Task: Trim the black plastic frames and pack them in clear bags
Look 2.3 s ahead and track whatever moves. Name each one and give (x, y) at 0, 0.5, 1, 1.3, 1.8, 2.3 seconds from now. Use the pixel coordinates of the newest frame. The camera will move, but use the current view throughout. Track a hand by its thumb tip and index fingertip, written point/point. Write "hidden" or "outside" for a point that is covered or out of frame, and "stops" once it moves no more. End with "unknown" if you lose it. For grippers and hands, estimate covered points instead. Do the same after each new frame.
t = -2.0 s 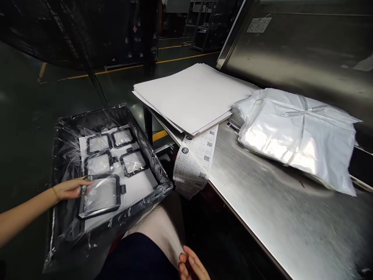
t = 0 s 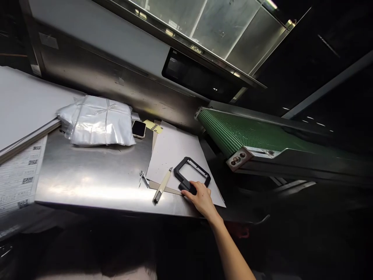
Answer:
black plastic frame: (192, 175) (132, 233) outside outside outside outside
right hand: (185, 185)/(188, 181) (134, 278)/(139, 262) outside (130, 278)/(123, 249) (140, 237)/(135, 261) (158, 225)/(139, 215)

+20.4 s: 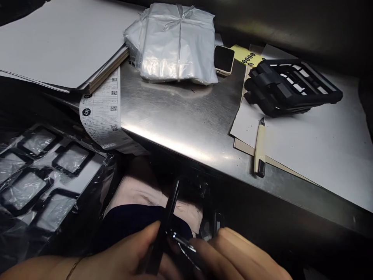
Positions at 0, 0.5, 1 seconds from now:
left hand: outside/(195, 246) outside/(189, 249) (172, 278)/(179, 252)

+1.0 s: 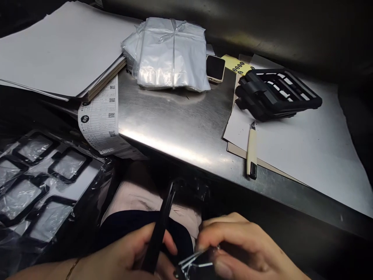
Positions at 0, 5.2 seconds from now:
black plastic frame: (174, 227) (162, 217)
metal nail clipper: (194, 263) (215, 125)
left hand: outside/(177, 256) (165, 201)/(160, 220)

